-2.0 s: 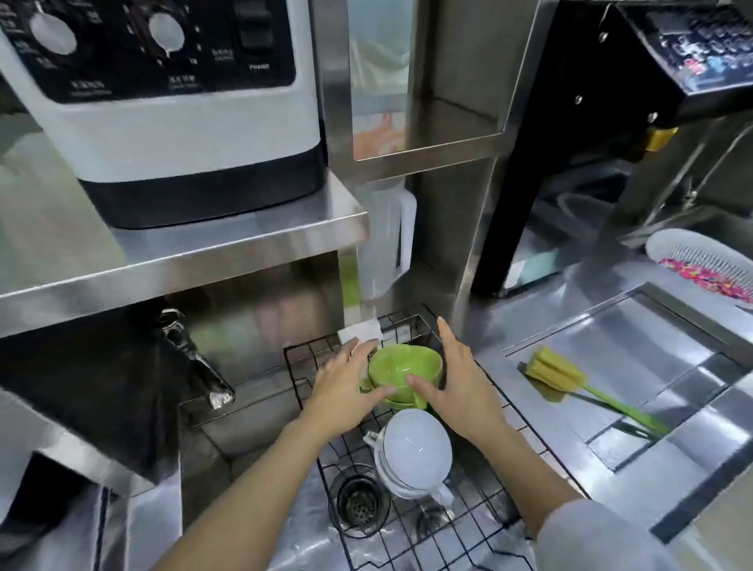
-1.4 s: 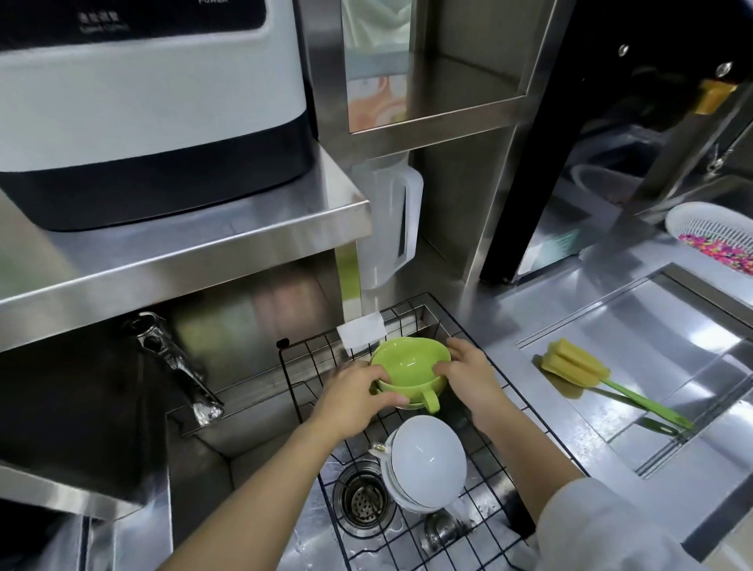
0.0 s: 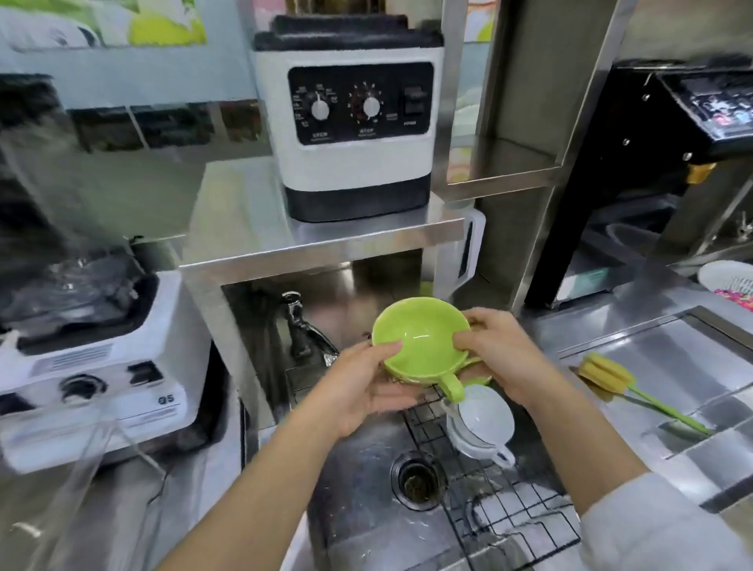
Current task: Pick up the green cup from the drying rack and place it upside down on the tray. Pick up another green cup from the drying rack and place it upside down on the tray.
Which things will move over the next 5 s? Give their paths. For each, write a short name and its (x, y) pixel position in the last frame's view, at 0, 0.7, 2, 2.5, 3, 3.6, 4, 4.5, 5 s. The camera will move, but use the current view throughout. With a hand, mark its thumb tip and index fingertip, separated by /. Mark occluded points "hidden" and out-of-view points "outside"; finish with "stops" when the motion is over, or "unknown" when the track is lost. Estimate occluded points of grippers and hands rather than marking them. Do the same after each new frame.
green cup: (421, 340) (7, 391) outside outside outside stops
green cup: (474, 379) (474, 379) (474, 379) (474, 379) (474, 379) (474, 379) (464, 360) (462, 364) (481, 326)
left hand: (406, 347)/(407, 347) outside outside outside (1, 454)/(11, 361) (441, 390)/(424, 345) (448, 370)/(433, 363) (442, 373)/(435, 378) (448, 334)/(442, 324)
right hand: (450, 343)/(439, 326) (45, 391)/(23, 391) outside outside outside/(10, 354) (434, 385)/(449, 330) (481, 364)/(492, 360) (484, 377)/(481, 374) (496, 350)/(492, 309)

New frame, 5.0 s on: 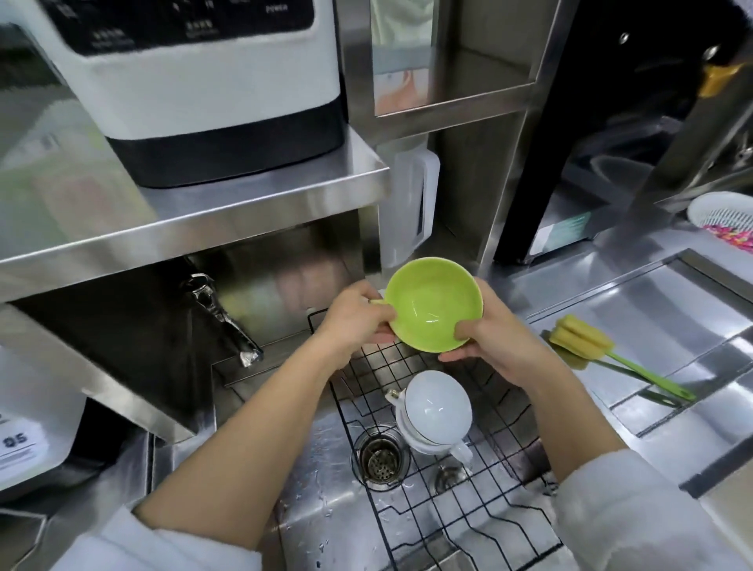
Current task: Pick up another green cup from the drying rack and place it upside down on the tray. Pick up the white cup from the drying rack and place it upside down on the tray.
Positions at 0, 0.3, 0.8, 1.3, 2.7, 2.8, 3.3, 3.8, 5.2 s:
green cup: (433, 304) (424, 318) (110, 461) outside outside outside stops
white cup with gold handle and logo: (437, 406) (437, 406) (437, 406) (437, 406) (437, 406) (437, 406) (437, 406) (432, 405) outside
left hand: (394, 315)/(386, 304) (368, 315)/(370, 304) (15, 435)/(163, 383) unknown
right hand: (451, 332)/(446, 282) (446, 355)/(438, 282) (181, 507)/(109, 397) unknown

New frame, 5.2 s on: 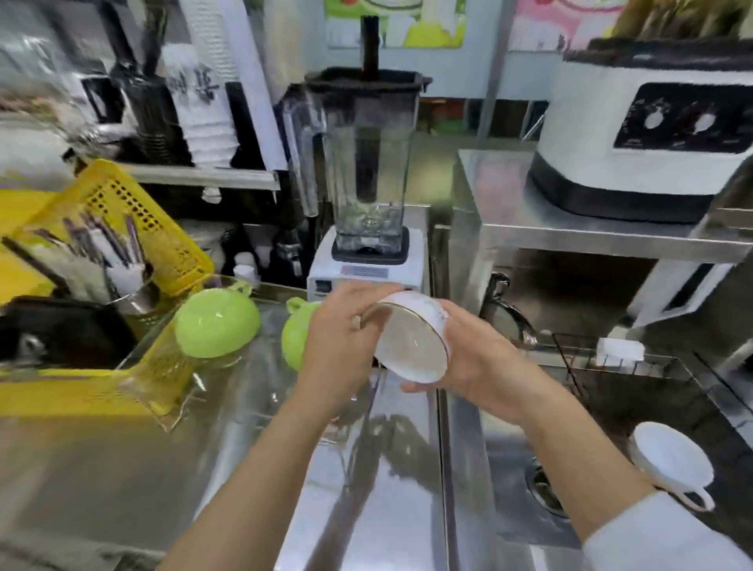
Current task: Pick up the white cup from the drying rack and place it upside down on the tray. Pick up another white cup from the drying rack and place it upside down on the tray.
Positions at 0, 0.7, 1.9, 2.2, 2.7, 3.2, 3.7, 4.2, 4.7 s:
white cup with gold handle and logo: (412, 337) (257, 356) (248, 367) (245, 366) stops
plain white cup: (671, 460) (671, 460) (671, 460) (671, 460) (671, 460) (671, 460) (638, 464) (637, 447) (561, 368)
left hand: (381, 311)/(410, 286) (224, 342)/(231, 335) (217, 337)/(231, 346) (217, 335)/(225, 341) (317, 314)/(313, 303) (620, 395)/(606, 367) (669, 441)/(632, 417) (640, 423)/(655, 407) (613, 351)/(569, 342)
right hand: (430, 329)/(397, 308) (200, 393)/(238, 327) (216, 399)/(237, 328) (211, 403)/(234, 334) (307, 363)/(333, 304) (598, 429)/(641, 364) (679, 477)/(685, 454) (674, 436)/(671, 429) (579, 345)/(570, 340)

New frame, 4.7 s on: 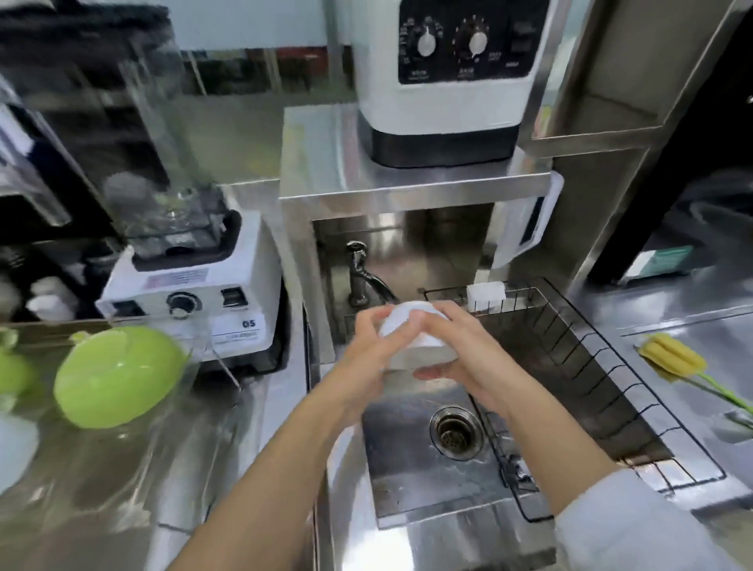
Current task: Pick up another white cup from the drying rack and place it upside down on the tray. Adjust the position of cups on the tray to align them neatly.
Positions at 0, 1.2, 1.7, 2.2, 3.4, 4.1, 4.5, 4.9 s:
green cup: (14, 372) (14, 372) (14, 372) (14, 372) (14, 372) (14, 372) (32, 389) (45, 386)
plain white cup: (418, 334) (113, 434) (106, 440) (112, 438) (96, 466) stops
left hand: (429, 319)/(406, 312) (71, 530)/(63, 402) (79, 530)/(75, 402) (83, 516)/(80, 412) outside outside outside outside
right hand: (409, 315)/(407, 309) outside/(38, 397) outside (14, 520)/(20, 425) (46, 456)/(74, 373) outside outside (2, 344)/outside

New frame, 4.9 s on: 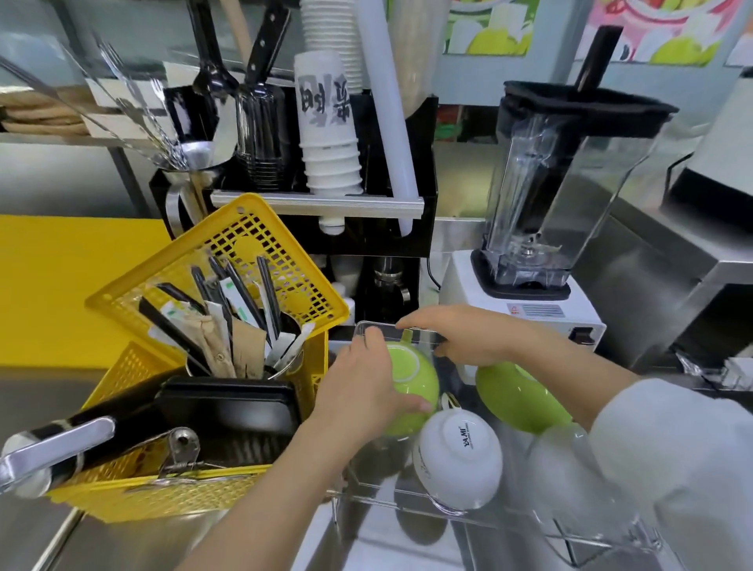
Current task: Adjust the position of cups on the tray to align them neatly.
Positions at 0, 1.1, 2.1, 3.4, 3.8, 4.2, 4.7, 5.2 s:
green cup: (402, 384) (404, 366) (390, 363) stops
green cup: (524, 394) (524, 394) (524, 394) (534, 390) (543, 386) (553, 361) (544, 358) (530, 374)
left hand: (433, 399)/(384, 339) (432, 395)/(389, 322) (494, 351)/(483, 317) (543, 384)/(545, 344) (547, 387)/(556, 343) (591, 377)/(535, 306) (578, 401)/(536, 305) (547, 414)/(550, 323)
right hand: (438, 346)/(394, 319) (433, 351)/(437, 350) (514, 359)/(518, 334) (480, 336)/(494, 339) (489, 324)/(516, 333) (534, 295)/(574, 309) (560, 311)/(580, 324) (568, 361)/(554, 339)

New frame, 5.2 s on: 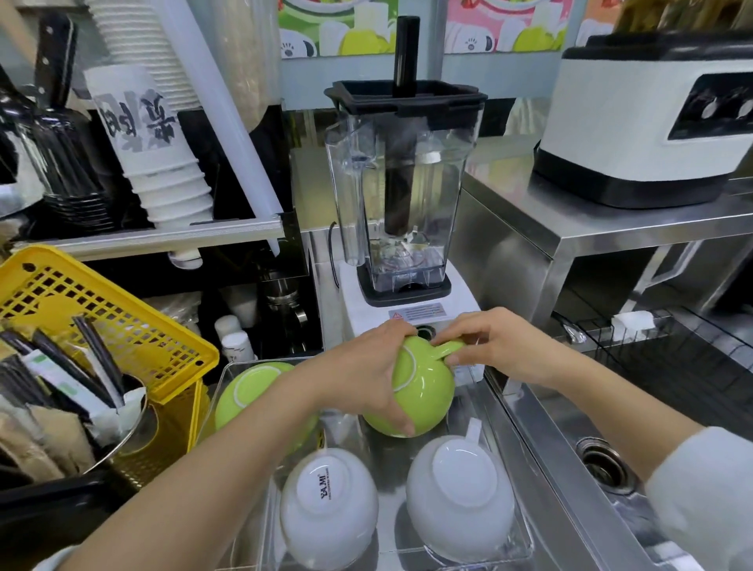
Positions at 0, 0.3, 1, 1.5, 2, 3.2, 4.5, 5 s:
green cup: (409, 386) (399, 393) (397, 403) (395, 405) (387, 401) stops
white cup with gold handle and logo: (328, 507) (328, 507) (328, 507) (328, 507) (328, 507) (273, 511) (234, 520) (234, 520)
plain white cup: (460, 496) (460, 496) (460, 496) (460, 496) (460, 496) hidden (459, 496) (469, 471)
left hand: (421, 430)/(421, 328) (396, 437)/(422, 341) (392, 443)/(423, 347) (392, 440)/(420, 349) (354, 402)/(320, 410) (267, 526)/(260, 452) (441, 538)/(407, 428) (524, 558)/(447, 441)
right hand: (440, 365)/(424, 345) (438, 383)/(439, 373) (437, 390)/(435, 374) (436, 398)/(435, 381) (385, 413)/(380, 395) (283, 538)/(314, 471) (446, 413)/(396, 406) (505, 452)/(445, 416)

